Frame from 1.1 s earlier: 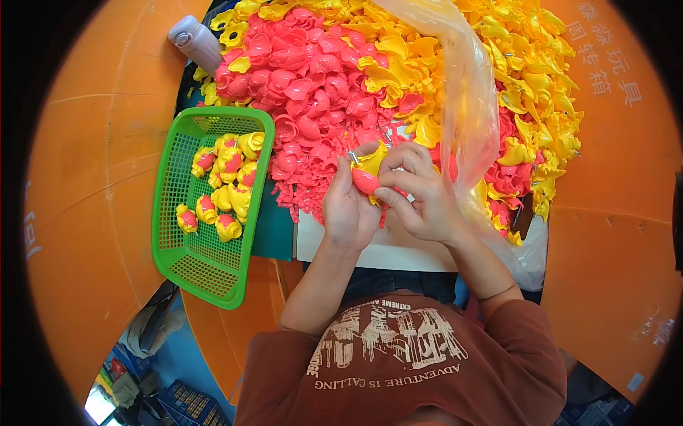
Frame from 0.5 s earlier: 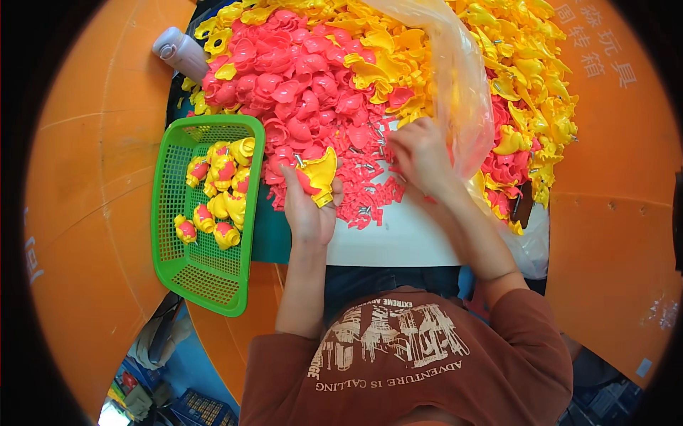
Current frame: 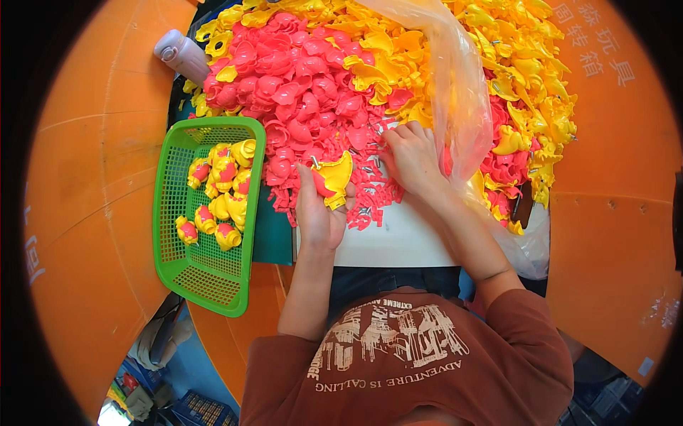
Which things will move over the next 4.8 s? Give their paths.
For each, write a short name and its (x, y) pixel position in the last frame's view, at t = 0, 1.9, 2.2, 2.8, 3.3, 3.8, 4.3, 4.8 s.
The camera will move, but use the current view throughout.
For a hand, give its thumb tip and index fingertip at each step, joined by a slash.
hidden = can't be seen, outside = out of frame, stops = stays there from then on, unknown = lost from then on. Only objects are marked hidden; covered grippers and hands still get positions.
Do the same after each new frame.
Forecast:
yellow toy body with pink belly and metal pin: (334, 179) (359, 190) (357, 188) (337, 177) (337, 177) (351, 186) (360, 197) (364, 199)
yellow toy half shell: hidden hidden hidden (375, 42) (364, 170) (373, 189) (371, 199) (374, 200)
left hand: (297, 165)/(336, 160) (324, 167)/(359, 164) (317, 167)/(360, 170) (301, 167)/(336, 157) (301, 163)/(335, 142) (313, 166)/(350, 152) (319, 180)/(360, 161) (325, 188)/(365, 163)
right hand: (386, 150)/(388, 142) (377, 176)/(365, 165) (368, 171)/(359, 160) (369, 74)/(370, 64) (375, 200)/(379, 172) (381, 220)/(386, 169) (378, 230)/(369, 186) (379, 235)/(371, 189)

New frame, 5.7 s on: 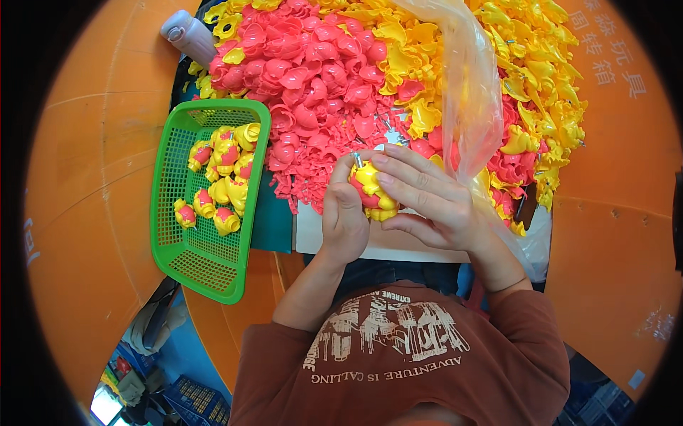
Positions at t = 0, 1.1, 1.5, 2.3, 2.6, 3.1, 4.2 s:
yellow toy body with pink belly and metal pin: (369, 189) (375, 170) (279, 156) (240, 148) stops
yellow toy half shell: (382, 193) (386, 162) (286, 151) hidden hidden hidden hidden
yellow toy body shell with metal pin: hidden hidden hidden (418, 141) (354, 160) (352, 162) (375, 185)
left hand: (330, 186)/(372, 153) (388, 188)/(364, 152) (292, 160)/(265, 151) (382, 164)/(403, 144) (351, 153)/(351, 137) (351, 157)/(356, 148) (378, 180)/(380, 163)
right hand: (386, 231)/(377, 174) (396, 158)/(379, 163) (356, 166)/(363, 133) (429, 167)/(428, 149) (382, 187)/(375, 172) (390, 126)/(392, 119) (377, 167)/(375, 159)

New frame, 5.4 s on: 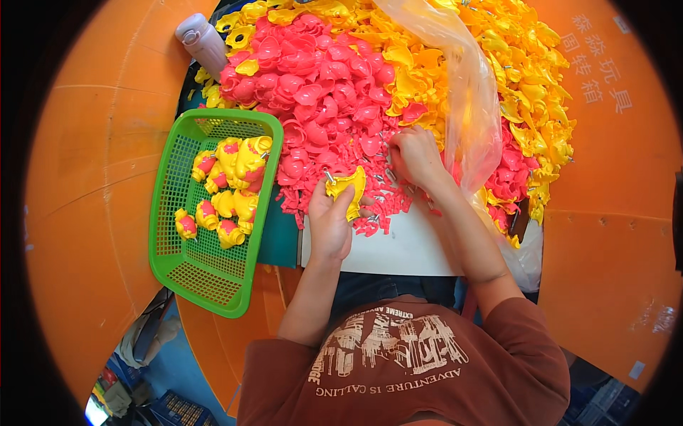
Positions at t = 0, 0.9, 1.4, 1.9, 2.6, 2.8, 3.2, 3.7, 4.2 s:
yellow toy body shell with metal pin: (348, 190) (366, 202) (336, 179) (335, 172) (348, 173) (349, 171) (352, 171) (362, 164) (365, 169)
pink toy belly piece: hidden hidden hidden (368, 164) (372, 191) (375, 194) (380, 171) (360, 178) (360, 183)
left hand: (349, 186)/(347, 176) (375, 197)/(377, 188) (339, 179)/(337, 163) (336, 160)/(333, 147) (363, 174)/(350, 155) (351, 165)/(351, 154) (317, 159)/(349, 142) (326, 161)/(359, 143) (331, 163)/(362, 142)
right hand: (397, 151)/(395, 146) (379, 195)/(373, 183) (369, 162)/(368, 133) (384, 183)/(384, 171) (396, 196)/(387, 184) (396, 200)/(393, 191) (387, 194)/(384, 182) (377, 187)/(376, 180) (378, 193)/(378, 186)

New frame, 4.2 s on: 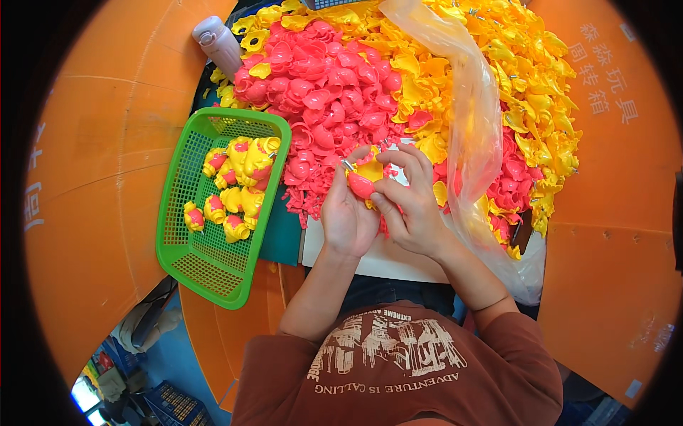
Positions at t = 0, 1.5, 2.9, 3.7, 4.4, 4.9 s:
yellow toy body shell with metal pin: (367, 173) (344, 182) (369, 192) (382, 196) stops
pink toy belly piece: (361, 185) (330, 185) (364, 192) (374, 195) stops
yellow toy half shell: hidden (416, 149) (383, 194) (398, 196) (391, 200) (392, 198)
left hand: (334, 165)/(365, 146) (309, 167)/(351, 161) (338, 164)/(376, 162) (342, 166)/(387, 161) stops
right hand: (378, 195)/(378, 189) (424, 160)/(422, 153) (384, 228)/(378, 164) (396, 237)/(393, 172) (392, 236)/(388, 176) (393, 228)/(390, 173)

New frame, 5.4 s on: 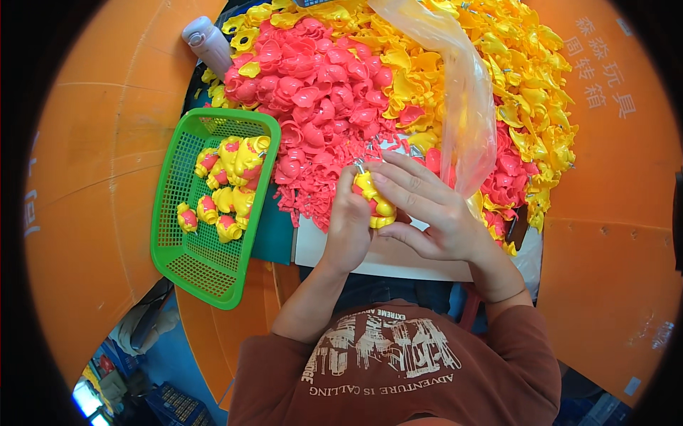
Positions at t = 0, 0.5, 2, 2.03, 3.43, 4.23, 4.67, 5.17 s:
yellow toy body shell with metal pin: (372, 198) (382, 190) (377, 176) (377, 176) (369, 164) (389, 187) (396, 176) (381, 182)
pink toy belly piece: (365, 198) (364, 197) (370, 182) (371, 183) (356, 173) (381, 180) (394, 184) (376, 187)
yellow toy half shell: (383, 204) (387, 187) (387, 174) (387, 174) (374, 164) (398, 192) (409, 177) (392, 180)
left hand: (353, 190)/(377, 167) (394, 199)/(379, 167) (369, 180)/(368, 154) (370, 182)/(367, 155) (370, 166)/(362, 161) (405, 206)/(383, 170) (400, 201)/(364, 158) (399, 198)/(379, 162)
right hand: (386, 232)/(375, 177) (410, 169)/(389, 158) (387, 195)/(379, 151) (385, 196)/(378, 151) (394, 143)/(366, 163) (408, 149)/(385, 166) (419, 132)/(404, 152) (417, 138)/(395, 164)

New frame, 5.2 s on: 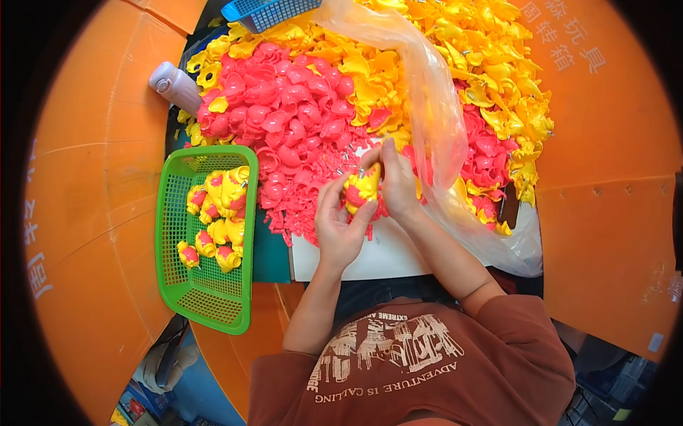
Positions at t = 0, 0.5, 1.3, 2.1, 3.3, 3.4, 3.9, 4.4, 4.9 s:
yellow toy body shell with metal pin: (361, 190) (358, 210) (198, 220) (205, 218) stops
pink toy belly piece: (354, 196) (357, 210) (199, 223) hidden hidden hidden hidden hidden hidden
yellow toy half shell: (368, 186) (361, 205) hidden hidden hidden hidden hidden hidden hidden
pile of small pink plastic parts: (312, 196) (312, 196) (312, 196) (336, 204) (342, 187) stops
clear plastic bag of toy parts: (438, 119) (438, 119) (438, 119) (438, 119) (438, 119) (438, 119) (438, 119) (438, 119) (393, 101)
left hand: (378, 202)/(353, 171) (372, 220)/(355, 194) (213, 218)/(178, 217) (364, 229)/(313, 189) (351, 195)/(321, 175) (345, 194)/(317, 176) (343, 195)/(321, 178) stops
right hand: (385, 141)/(369, 170) (345, 186)/(365, 189) (373, 180)/(374, 177) (384, 224)/(394, 183) (360, 96)/(363, 66) (367, 93)/(370, 64) (477, 67)/(457, 30) (471, 65)/(456, 38) (396, 113)/(396, 74)

